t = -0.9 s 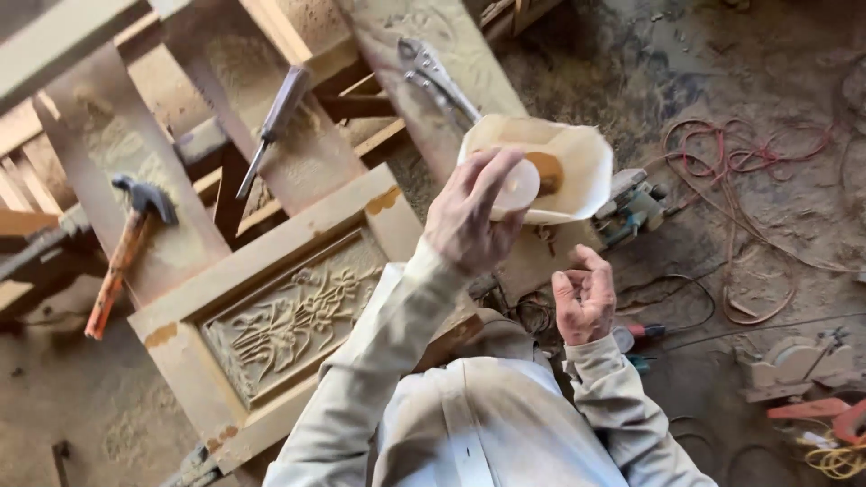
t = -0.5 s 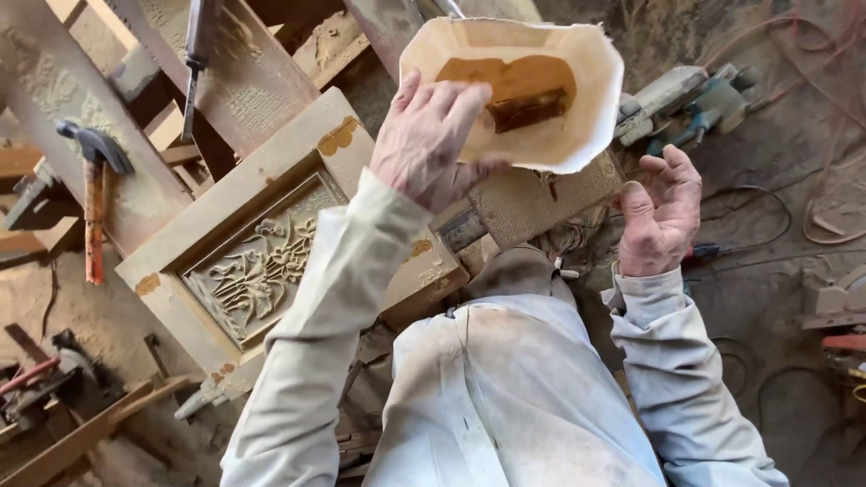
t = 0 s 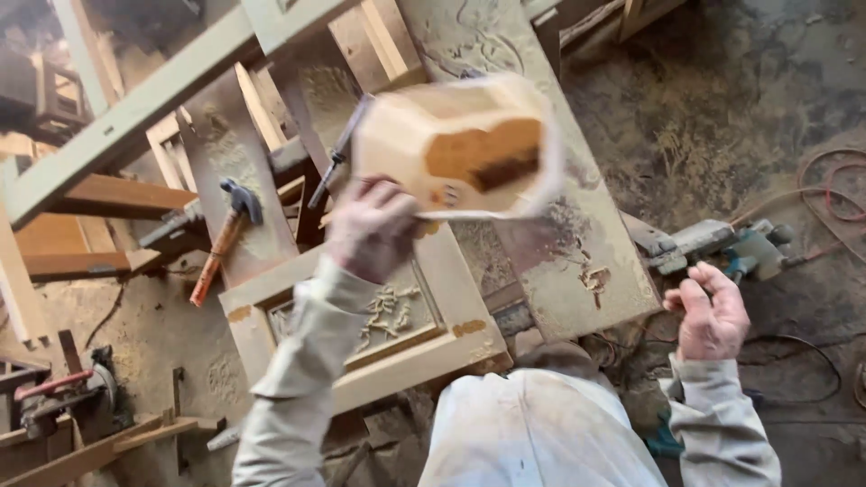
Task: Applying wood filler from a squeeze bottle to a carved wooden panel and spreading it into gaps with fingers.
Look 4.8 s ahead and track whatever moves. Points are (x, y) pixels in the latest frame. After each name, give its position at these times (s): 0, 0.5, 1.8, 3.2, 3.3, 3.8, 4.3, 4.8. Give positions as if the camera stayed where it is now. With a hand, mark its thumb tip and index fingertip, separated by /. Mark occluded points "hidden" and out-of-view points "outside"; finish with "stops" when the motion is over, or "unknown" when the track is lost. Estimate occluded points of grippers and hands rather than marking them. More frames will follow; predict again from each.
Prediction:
white plastic tub of brown filler: (457, 149) (287, 76) (310, 97) (310, 97) (310, 97) (310, 97) hidden hidden
left hand: (424, 213)/(415, 217) (282, 127)/(280, 117) (273, 328)/(256, 334) (276, 380)/(262, 359) (334, 357)/(328, 333) (378, 290)/(397, 264) (494, 409)/(507, 386) (472, 460)/(480, 438)
right hand: (691, 279)/(698, 266) (685, 400)/(699, 392) (467, 236)/(476, 237) (460, 247)/(464, 235) (457, 279)/(478, 238) (553, 454)/(572, 443) outside (538, 466)/(534, 463)

